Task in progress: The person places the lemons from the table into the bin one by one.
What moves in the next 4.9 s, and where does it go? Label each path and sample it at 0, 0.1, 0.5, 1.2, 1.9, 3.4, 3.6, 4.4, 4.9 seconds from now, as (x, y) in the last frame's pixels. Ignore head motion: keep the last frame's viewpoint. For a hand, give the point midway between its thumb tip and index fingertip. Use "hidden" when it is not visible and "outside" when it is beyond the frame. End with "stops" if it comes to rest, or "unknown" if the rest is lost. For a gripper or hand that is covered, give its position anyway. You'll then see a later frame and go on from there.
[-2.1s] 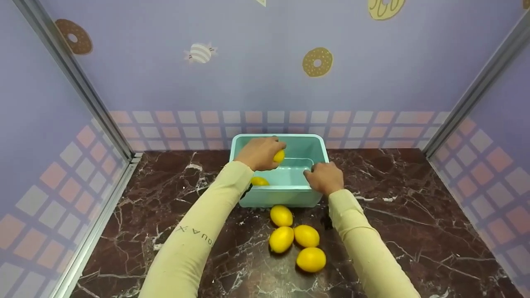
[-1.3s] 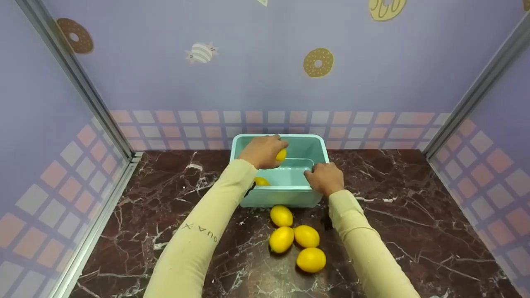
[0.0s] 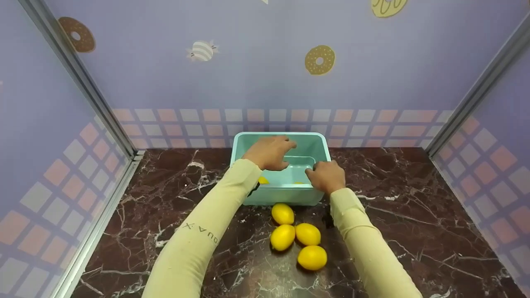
left hand: (288, 152) (290, 153) (291, 157) (294, 162) (295, 169) (294, 181) (293, 181) (291, 186) (291, 191)

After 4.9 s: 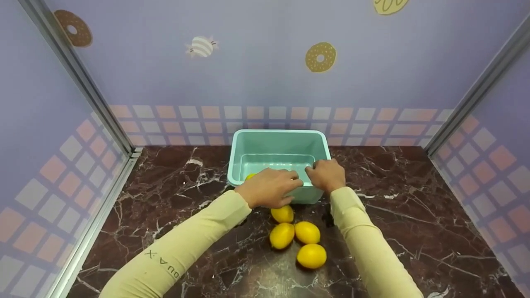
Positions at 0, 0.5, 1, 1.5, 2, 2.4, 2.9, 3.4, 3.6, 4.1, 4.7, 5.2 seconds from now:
left hand: (291, 189) (292, 193) (292, 197) (289, 200) (289, 203) (289, 206) (286, 209) (286, 212) (286, 213) (287, 213) (287, 212) (284, 216)

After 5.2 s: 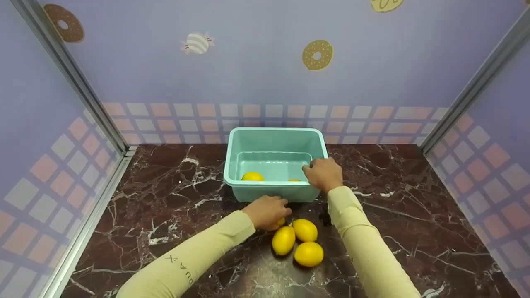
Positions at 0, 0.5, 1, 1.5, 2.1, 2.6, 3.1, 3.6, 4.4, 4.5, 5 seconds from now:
yellow lemon: (279, 221) (275, 224) (274, 225) (273, 224) (275, 222) (276, 220) (276, 218) (277, 216) (277, 211) (278, 210) (280, 205)
left hand: (281, 215) (274, 223) (271, 223) (270, 222) (272, 220) (276, 216) (276, 215) (277, 213) (275, 208) (276, 207) (278, 204)

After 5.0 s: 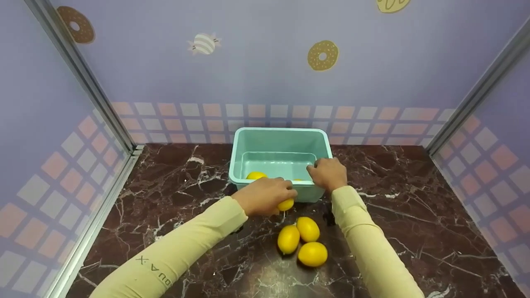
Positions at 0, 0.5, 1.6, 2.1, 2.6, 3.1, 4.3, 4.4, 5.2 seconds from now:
yellow lemon: (284, 204) (287, 198) (289, 180) (288, 176) (289, 172) (290, 165) (299, 159) stops
left hand: (282, 203) (283, 196) (285, 179) (285, 174) (285, 168) (285, 163) (289, 158) (290, 157) (289, 153)

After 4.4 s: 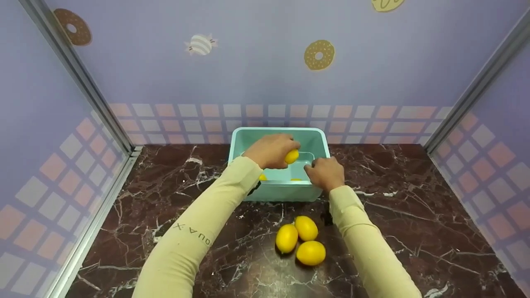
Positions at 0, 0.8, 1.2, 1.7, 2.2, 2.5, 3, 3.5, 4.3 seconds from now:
yellow lemon: (290, 156) (290, 152) (291, 151) (291, 151) (295, 169) stops
left hand: (287, 156) (286, 152) (286, 152) (286, 152) (288, 149) (287, 150) (286, 158) (286, 163) (288, 175)

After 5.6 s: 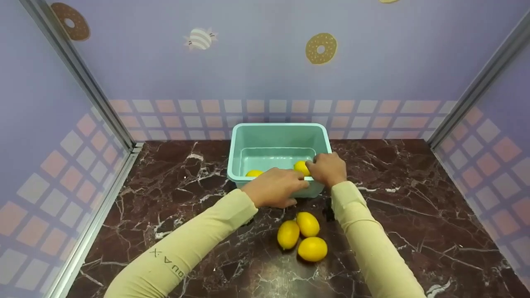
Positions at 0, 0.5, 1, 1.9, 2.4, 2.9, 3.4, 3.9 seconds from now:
left hand: (296, 193) (296, 199) (298, 204) (304, 213) (306, 217) (306, 219) stops

